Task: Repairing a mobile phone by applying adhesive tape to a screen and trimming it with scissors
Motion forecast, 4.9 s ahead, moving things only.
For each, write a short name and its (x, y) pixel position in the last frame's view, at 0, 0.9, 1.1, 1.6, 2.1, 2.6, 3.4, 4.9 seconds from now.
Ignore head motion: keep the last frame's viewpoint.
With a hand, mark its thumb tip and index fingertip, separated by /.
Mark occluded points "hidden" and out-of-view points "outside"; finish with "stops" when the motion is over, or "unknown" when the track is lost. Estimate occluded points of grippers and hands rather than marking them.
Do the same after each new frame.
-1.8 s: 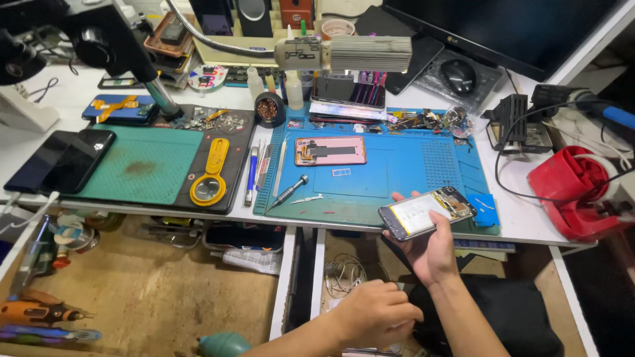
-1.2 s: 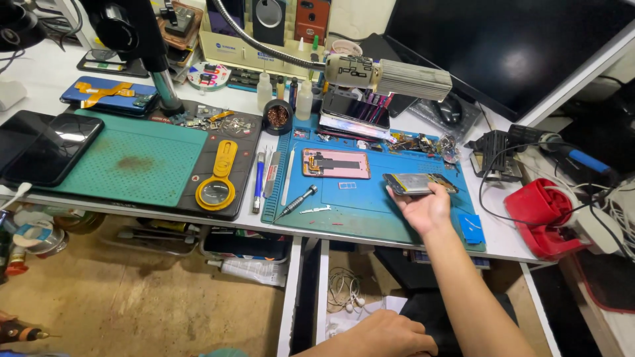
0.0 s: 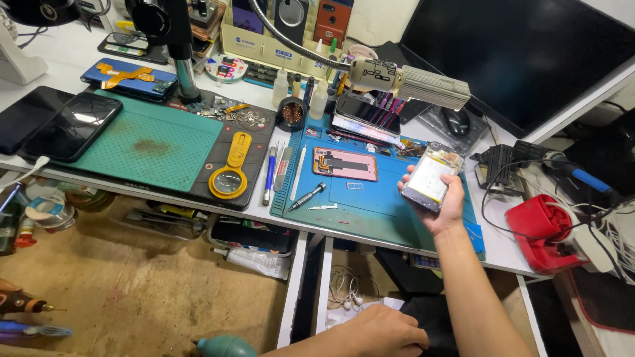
opened smartphone with black screen: (433, 177) (364, 147) (348, 156) (339, 163) (340, 163) (341, 160) (349, 161) (349, 161)
right hand: (440, 176)/(420, 162) (368, 167)/(374, 153) (357, 176)/(359, 153) (348, 185)/(345, 154) (350, 181)/(343, 154) (350, 179)/(347, 150) (363, 198)/(361, 184) (347, 228)/(348, 225)

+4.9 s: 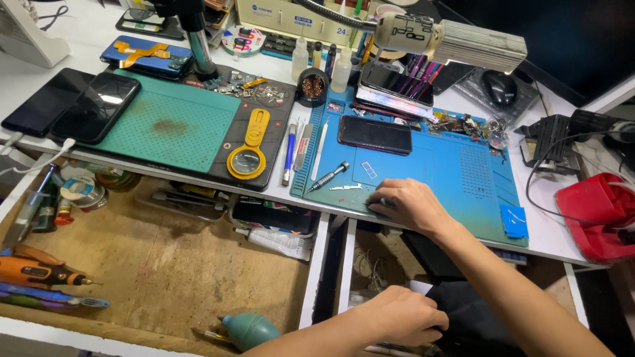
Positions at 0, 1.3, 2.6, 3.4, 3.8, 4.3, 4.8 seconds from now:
left hand: (437, 333)/(443, 328) (434, 325)/(436, 318) (340, 202)/(332, 205) (457, 202)/(454, 202) (441, 233)/(445, 206) (429, 230)/(443, 214) (429, 231)/(443, 212)
right hand: (370, 207)/(371, 203) (446, 217)/(445, 213) (477, 215)/(471, 207) (505, 211)/(507, 198) (505, 211)/(502, 200) (503, 209)/(499, 200) (502, 209)/(497, 200)

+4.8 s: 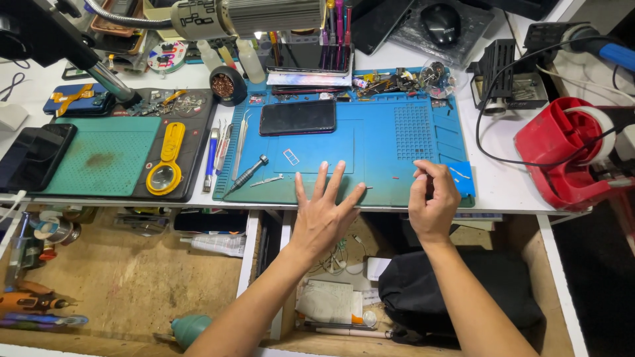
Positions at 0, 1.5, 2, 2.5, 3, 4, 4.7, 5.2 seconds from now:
blue adhesive tape sheet: (460, 178) (448, 179) (446, 173) (449, 165) (442, 162) (363, 229) (369, 258) (369, 258)
left hand: (357, 210)/(365, 188) (383, 303)/(389, 307) (403, 230)/(410, 228) (453, 150)/(455, 149) (441, 145)/(443, 144) (341, 212)/(339, 228) (345, 241)/(347, 254) (345, 241)/(346, 254)
right hand: (424, 172)/(415, 164) (450, 180)/(460, 184) (455, 171)/(462, 166) (455, 165)/(459, 158) (458, 163)/(458, 159) (451, 181)/(451, 184) (444, 164)/(445, 162) (431, 153)/(444, 155)

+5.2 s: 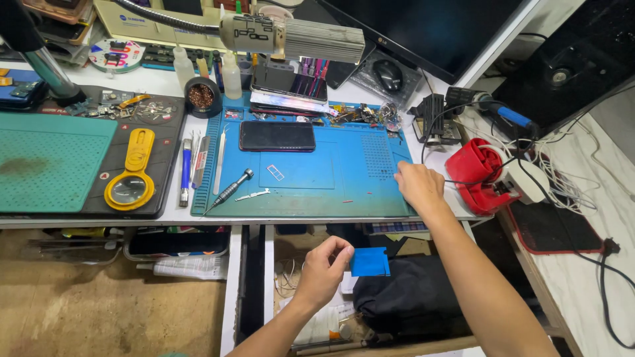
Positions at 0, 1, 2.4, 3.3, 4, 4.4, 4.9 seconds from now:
right hand: (397, 174)/(405, 176) (397, 174)/(403, 177) (408, 180)/(399, 172) (397, 179)/(400, 179) (405, 177)/(404, 186) (417, 191)/(418, 199) (417, 171)/(431, 195)

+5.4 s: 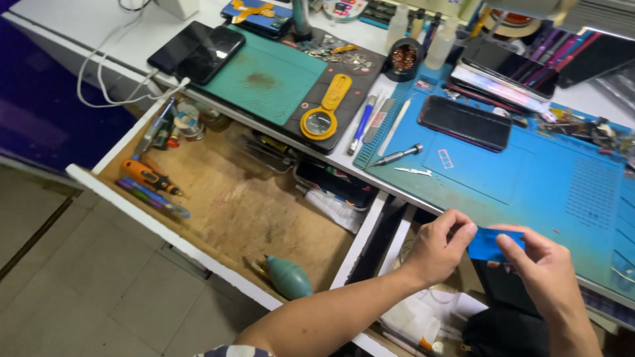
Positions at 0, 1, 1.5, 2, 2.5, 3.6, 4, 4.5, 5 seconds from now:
blue adhesive tape sheet: (496, 245) (500, 246) (523, 251) (525, 248) (524, 251) (516, 254) (516, 252) (511, 253) (505, 250)
left hand: (472, 227)/(468, 233) (482, 238)/(480, 227) (503, 267)/(500, 223) (504, 263)/(501, 225) (504, 263)/(503, 223) (484, 239)/(493, 225) (484, 238)/(493, 226) (484, 237)/(484, 240) (483, 249)/(484, 254)
right hand: (499, 238)/(490, 233) (492, 235)/(487, 242) (518, 239)/(518, 242) (511, 244)/(507, 256) (505, 246)/(503, 271) (494, 244)/(491, 267) (495, 242)/(492, 272) (488, 243)/(489, 273) (499, 242)/(500, 270)

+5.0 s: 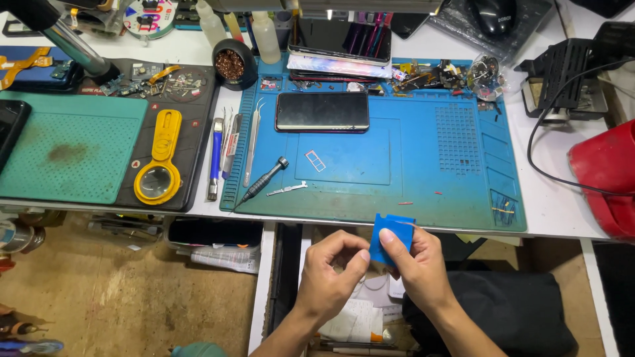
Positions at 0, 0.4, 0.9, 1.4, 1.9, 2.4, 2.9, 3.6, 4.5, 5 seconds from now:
blue adhesive tape sheet: (392, 239) (380, 252) (380, 257) (379, 253) (376, 255) (377, 250) (373, 247) (374, 247) (520, 179) (498, 170)
left hand: (366, 254)/(370, 258) (359, 245)/(361, 226) (361, 244)/(360, 244) (360, 244)/(364, 230) (359, 246)/(358, 251) (358, 245)/(357, 234) (358, 246)/(358, 248) (358, 241)/(355, 246) (358, 246)/(361, 251) (362, 251)/(364, 259)
right hand: (384, 233)/(394, 261) (371, 249)/(381, 270) (369, 252)/(372, 265) (371, 250)/(374, 266) (368, 252)/(373, 268) (368, 250)/(361, 252) (373, 248)/(366, 240) (371, 246)/(363, 241) (530, 179)/(517, 199) (504, 176)/(514, 170)

